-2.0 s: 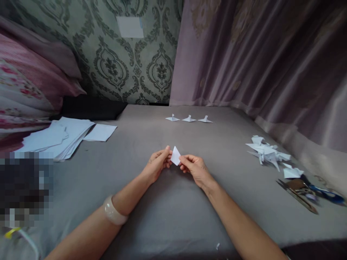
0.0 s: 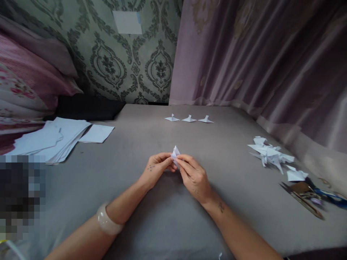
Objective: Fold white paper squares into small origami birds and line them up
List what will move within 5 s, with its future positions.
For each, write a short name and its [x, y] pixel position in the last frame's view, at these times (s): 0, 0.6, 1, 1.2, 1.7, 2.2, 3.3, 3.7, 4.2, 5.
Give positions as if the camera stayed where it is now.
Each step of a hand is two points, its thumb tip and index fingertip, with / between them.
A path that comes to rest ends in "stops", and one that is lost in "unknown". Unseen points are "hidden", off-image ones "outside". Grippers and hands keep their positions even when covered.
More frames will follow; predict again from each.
partly folded white origami paper: [176, 155] [177, 155] [178, 157] [179, 157] [178, 159] [178, 157] [180, 161] [180, 162] [180, 159] [179, 159]
left hand: [176, 158]/[177, 158] [176, 157]/[177, 156] [178, 160]/[179, 160] [178, 160]/[179, 161] [178, 159]/[181, 159] [177, 160]/[178, 158] [177, 164]/[176, 163] [177, 165]/[177, 164] [178, 164]/[177, 164] [180, 163]/[174, 164]
right hand: [182, 165]/[172, 158] [183, 162]/[176, 157] [183, 160]/[180, 160] [183, 160]/[181, 160] [182, 158]/[182, 158] [177, 165]/[181, 158] [184, 162]/[181, 157] [182, 162]/[181, 161] [183, 163]/[180, 158] [182, 161]/[181, 162]

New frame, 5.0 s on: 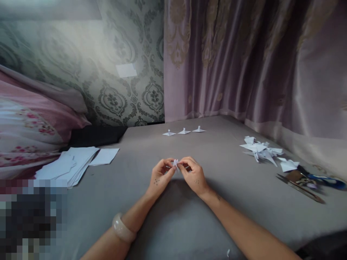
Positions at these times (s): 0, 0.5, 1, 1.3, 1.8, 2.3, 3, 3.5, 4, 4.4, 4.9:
partly folded white origami paper: [176, 164] [176, 168] [177, 170] [176, 170] [176, 168] [177, 166] [175, 166] [174, 168] [174, 169] [173, 170] [176, 166]
right hand: [178, 165]/[178, 167] [180, 166]/[180, 167] [179, 167]/[179, 168] [177, 170]/[177, 168] [177, 169]/[175, 167] [177, 166]/[177, 166] [177, 168]/[177, 169] [177, 167]/[176, 169] [177, 168]/[175, 167] [174, 170]/[173, 169] [179, 163]/[177, 168]

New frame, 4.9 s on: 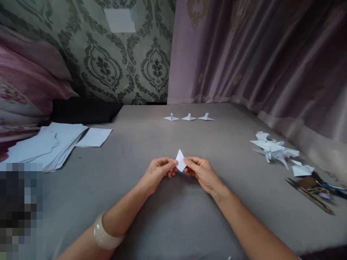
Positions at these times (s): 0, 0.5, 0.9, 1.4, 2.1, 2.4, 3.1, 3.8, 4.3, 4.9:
left hand: [179, 161]/[177, 168] [178, 162]/[178, 166] [175, 163]/[177, 163] [169, 169]/[176, 164] [170, 166]/[175, 164] [172, 161]/[173, 165] [173, 160]/[172, 164] [165, 156]/[169, 155] [172, 169]/[177, 164] [171, 173]/[174, 170]
right hand: [184, 159]/[181, 162] [182, 160]/[180, 163] [184, 162]/[180, 162] [187, 167]/[179, 165] [183, 165]/[179, 165] [182, 162]/[180, 164] [181, 160]/[181, 165] [180, 161]/[181, 164] [183, 161]/[184, 162] [187, 169]/[175, 162]

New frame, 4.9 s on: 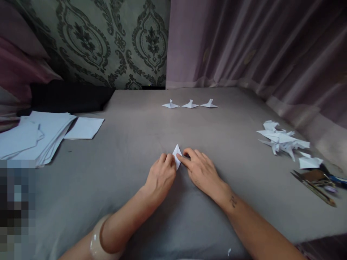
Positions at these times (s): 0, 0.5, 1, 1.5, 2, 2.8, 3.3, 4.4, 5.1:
partly folded white origami paper: [177, 156] [177, 156] [176, 159] [173, 154] [181, 162] [177, 162] stops
left hand: [171, 167]/[174, 163] [179, 163]/[173, 164] [183, 169]/[178, 158] [172, 147]/[178, 153] [180, 156]/[180, 160] [171, 166]/[176, 162] [173, 159]/[174, 163] stops
right hand: [189, 162]/[176, 155] [191, 160]/[182, 156] [187, 161]/[178, 158] [182, 156]/[181, 152] [183, 156]/[178, 154] [185, 165]/[178, 161] [184, 158]/[181, 162] [182, 158]/[183, 162] [182, 157]/[184, 161]

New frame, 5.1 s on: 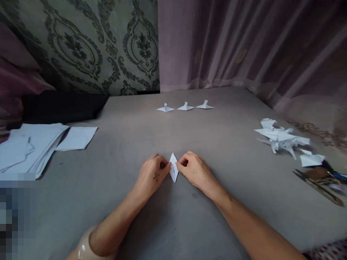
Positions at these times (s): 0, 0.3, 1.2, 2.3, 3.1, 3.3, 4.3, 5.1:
partly folded white origami paper: [173, 167] [174, 167] [173, 167] [173, 166] [173, 168] [174, 166] [161, 151] [168, 161]
left hand: [170, 163]/[168, 169] [168, 163]/[168, 164] [164, 176]/[171, 169] [164, 176]/[172, 166] [172, 168]/[170, 167] [172, 167]/[170, 167] [159, 164]/[159, 162] [163, 162]/[165, 159]
right hand: [178, 162]/[180, 167] [179, 163]/[179, 164] [183, 171]/[171, 166] [187, 175]/[179, 174] [180, 168]/[176, 165] [179, 166]/[176, 160] [168, 159]/[167, 155] [174, 163]/[169, 162]

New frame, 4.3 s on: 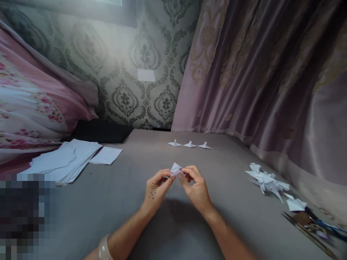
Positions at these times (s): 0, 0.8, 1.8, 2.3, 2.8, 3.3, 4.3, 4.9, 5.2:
partly folded white origami paper: [176, 170] [178, 180] [178, 184] [176, 183] [177, 185] [178, 188] [175, 185] [176, 188] [176, 189]
left hand: [174, 178]/[173, 178] [175, 178]/[175, 179] [180, 182]/[176, 177] [180, 182]/[179, 182] [181, 186]/[180, 187] [183, 186]/[181, 188] [178, 180]/[176, 186] [172, 187]/[175, 185] [171, 193]/[176, 190]
right hand: [180, 175]/[179, 174] [182, 181]/[178, 181] [180, 183]/[175, 180] [179, 184]/[180, 181] [180, 182]/[178, 183] [182, 181]/[180, 184] [179, 182]/[178, 187] [179, 186]/[179, 190] [184, 190]/[178, 190]

